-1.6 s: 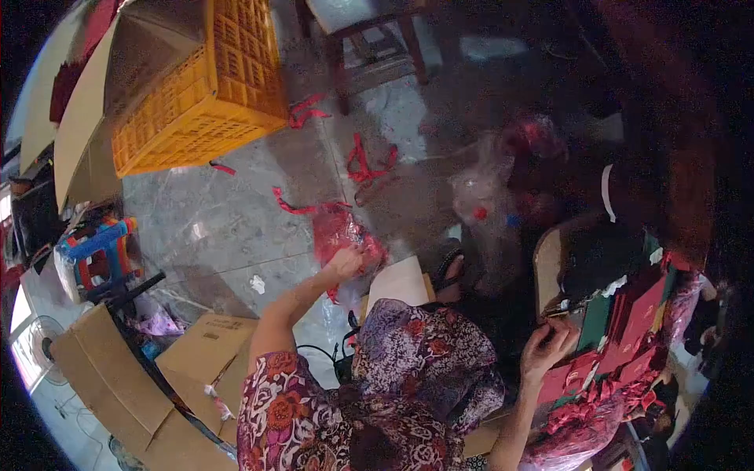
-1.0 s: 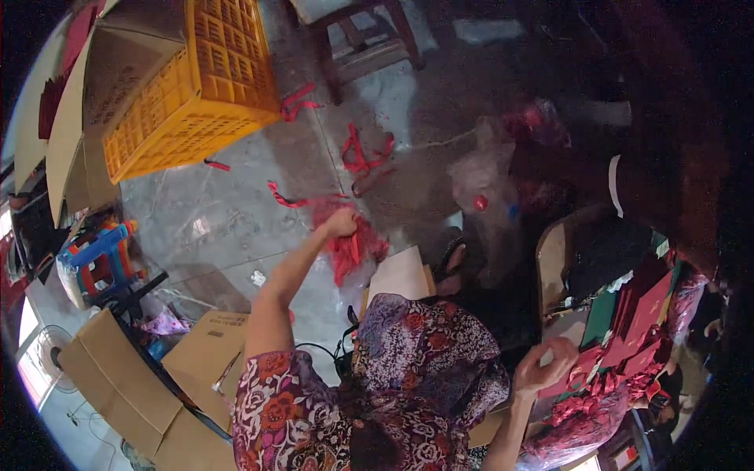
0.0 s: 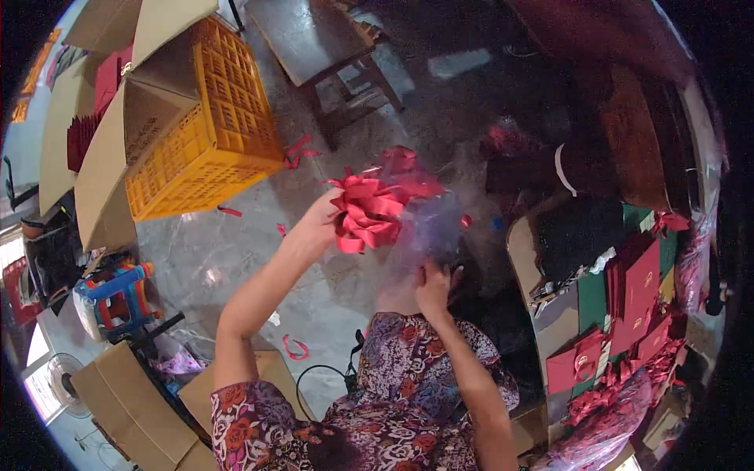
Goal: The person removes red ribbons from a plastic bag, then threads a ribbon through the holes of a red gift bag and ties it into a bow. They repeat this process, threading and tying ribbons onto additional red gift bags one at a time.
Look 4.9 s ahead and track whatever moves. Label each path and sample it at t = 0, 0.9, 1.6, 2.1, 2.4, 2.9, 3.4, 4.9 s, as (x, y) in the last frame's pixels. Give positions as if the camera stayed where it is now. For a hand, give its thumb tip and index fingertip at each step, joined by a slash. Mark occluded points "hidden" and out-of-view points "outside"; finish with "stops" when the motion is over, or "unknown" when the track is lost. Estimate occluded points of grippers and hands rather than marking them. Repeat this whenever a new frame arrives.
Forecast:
clear plastic bag: (422, 224) (394, 238) (397, 241) (429, 238) (422, 235) (415, 246) (395, 259) (353, 279)
bunch of red ribbons: (368, 212) (377, 336) (371, 242) (399, 227) (397, 225) (376, 241) (384, 227) (357, 246)
left hand: (350, 186)/(367, 179) (367, 320)/(393, 315) (371, 235)/(371, 227) (416, 251)/(416, 217) (407, 258)/(406, 235) (389, 291)/(392, 283) (372, 269)/(374, 261) (296, 338)/(305, 282)
right hand: (415, 264)/(420, 254) (413, 236)/(412, 232) (430, 257)/(430, 268) (464, 250)/(457, 250) (452, 262)/(450, 258) (491, 244)/(480, 241) (449, 279)/(442, 280) (427, 290)/(422, 280)

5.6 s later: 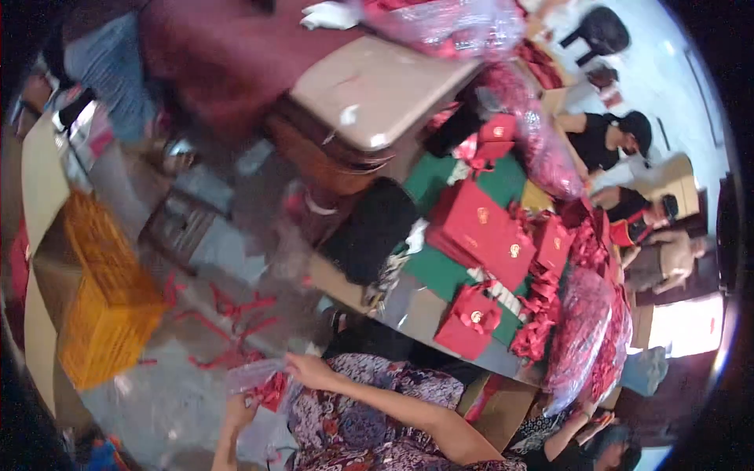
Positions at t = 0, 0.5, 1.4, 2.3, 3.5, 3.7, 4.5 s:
clear plastic bag: (259, 386) (279, 370) (275, 364) (285, 356) (269, 366) (277, 360) (266, 362)
folded red gift bag: (497, 135) (497, 135) (498, 157) (312, 319) (281, 373) (274, 362) (254, 368)
left hand: (262, 399)/(255, 393) (256, 352)/(253, 341) (250, 369)/(242, 363) (281, 365)/(265, 351) (251, 394)/(255, 387) (280, 393)/(279, 383) (248, 396)/(255, 387)
right hand: (285, 369)/(287, 361) (443, 240)/(445, 234) (516, 169)/(523, 157) (325, 344)/(318, 335) (288, 381)/(284, 373) (285, 388)/(281, 383) (277, 391)/(269, 387)

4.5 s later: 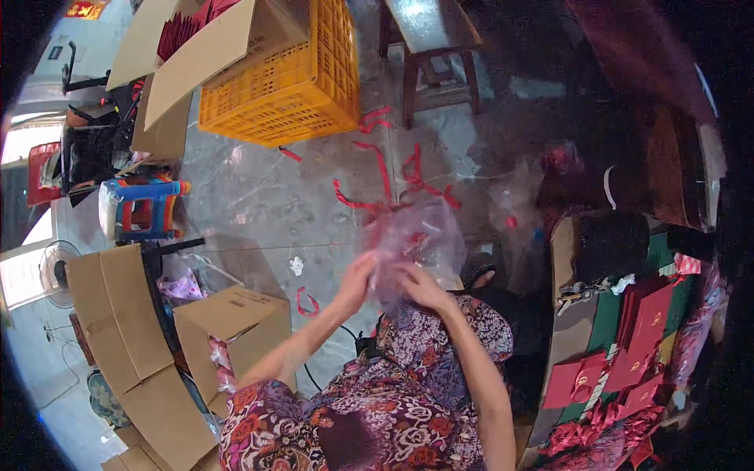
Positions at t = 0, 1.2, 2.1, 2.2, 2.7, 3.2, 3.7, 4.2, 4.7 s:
clear plastic bag: (415, 247) (382, 235) stops
crumpled white tissue: (623, 284) (623, 284) (622, 273) (625, 282) (589, 456) hidden hidden hidden hidden
left hand: (378, 260)/(388, 258) (381, 238)/(388, 233) (600, 269)/(612, 266) (608, 272)/(616, 270) (589, 435)/(597, 430) unknown
right hand: (398, 277)/(393, 267) (507, 346)/(512, 337) (518, 378)/(525, 372) (521, 378)/(529, 373) (570, 440)/(586, 439) unknown

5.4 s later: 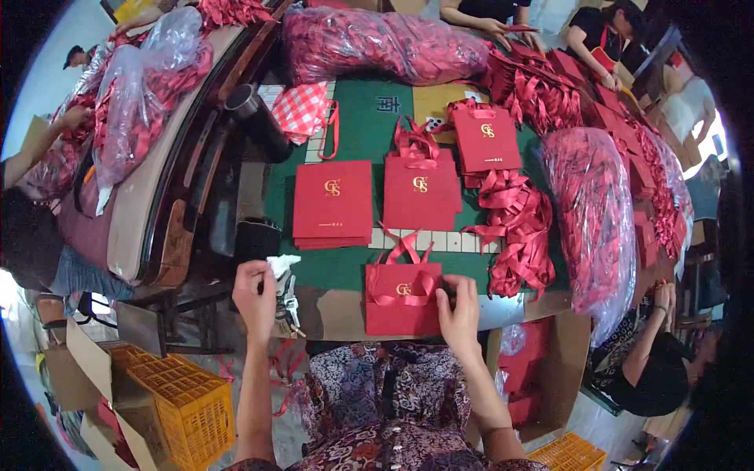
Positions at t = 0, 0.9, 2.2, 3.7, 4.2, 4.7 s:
red gift bag with gold logo: (403, 299) (422, 301) (428, 307) (435, 319) (427, 329) (422, 322)
red satin ribbon: (404, 273) (419, 283) (426, 274) (427, 285) (432, 296) (427, 280)
left hand: (271, 270)/(269, 267) (367, 276)/(355, 264) (408, 290)/(405, 273) (419, 299)/(410, 289) (421, 308)/(420, 304) (409, 290)/(406, 286)
right hand: (440, 292)/(449, 280) (449, 293)/(463, 275) (428, 295)/(432, 291) (433, 282)/(435, 279) (428, 298)/(428, 295) (431, 250)/(433, 253)

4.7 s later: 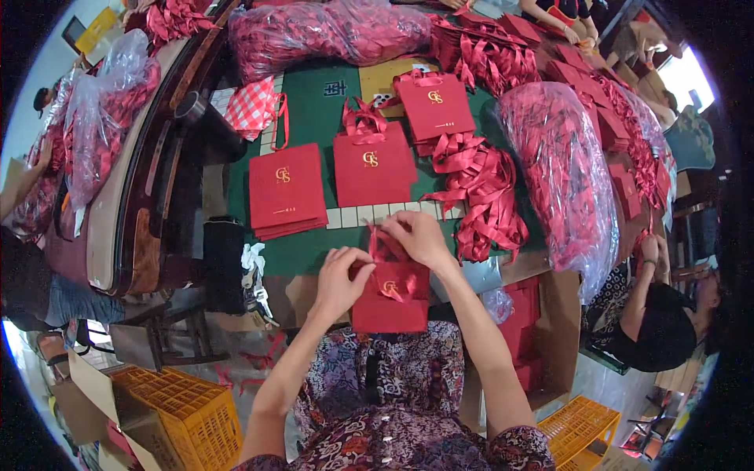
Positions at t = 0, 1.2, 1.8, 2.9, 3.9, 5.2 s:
red gift bag with gold logo: (390, 298) (391, 300) (388, 285) (379, 166) (379, 174) (379, 174)
red gift bag with gold logo: (286, 186) (286, 186) (286, 186) (286, 186) (344, 257) (385, 303)
red satin ribbon: (386, 253) (385, 250) (393, 251) (366, 119) (371, 129) (371, 129)
left hand: (373, 267)/(369, 263) (387, 255)/(380, 254) (384, 296)/(358, 257) (363, 176)/(327, 143) (343, 237)/(338, 233) (378, 275)/(385, 264)
right hand: (389, 223)/(394, 227) (393, 246)/(390, 242) (408, 222)/(406, 226) (427, 252)/(426, 245) (400, 278)/(407, 272) (391, 273)/(398, 271)

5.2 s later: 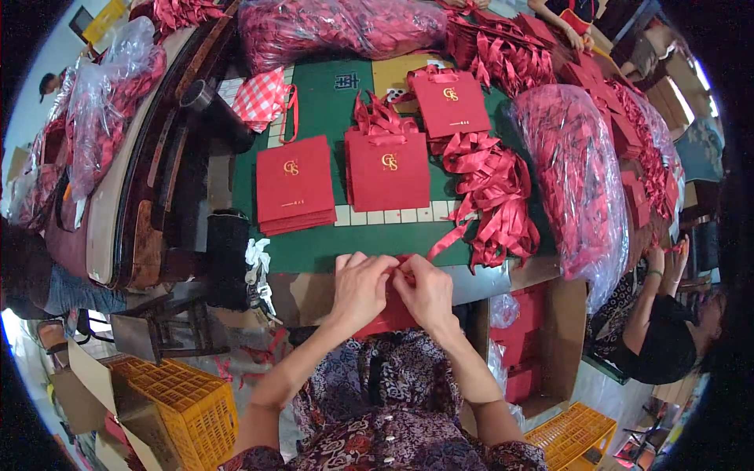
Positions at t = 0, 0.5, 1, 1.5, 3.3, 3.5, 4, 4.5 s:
red gift bag with gold logo: (391, 304) (363, 297) (366, 304) (371, 286) (371, 267) (373, 273) (377, 276) (383, 280)
red satin ribbon: (443, 244) (427, 248) (428, 239) (399, 260) (392, 253) (389, 272) (383, 241) (384, 242)
left hand: (385, 275)/(392, 264) (366, 261)/(366, 256) (368, 270)/(366, 264) (377, 271)/(379, 267) (378, 287)/(391, 282) (358, 276)/(349, 261) (357, 258)/(349, 235) (361, 265)/(360, 252)
right hand: (398, 273)/(405, 270) (375, 272)/(384, 267) (380, 261)/(384, 261) (377, 244)/(375, 248) (383, 305)/(382, 294) (402, 316)/(408, 310) (375, 265)/(378, 259) (375, 263)/(383, 261)

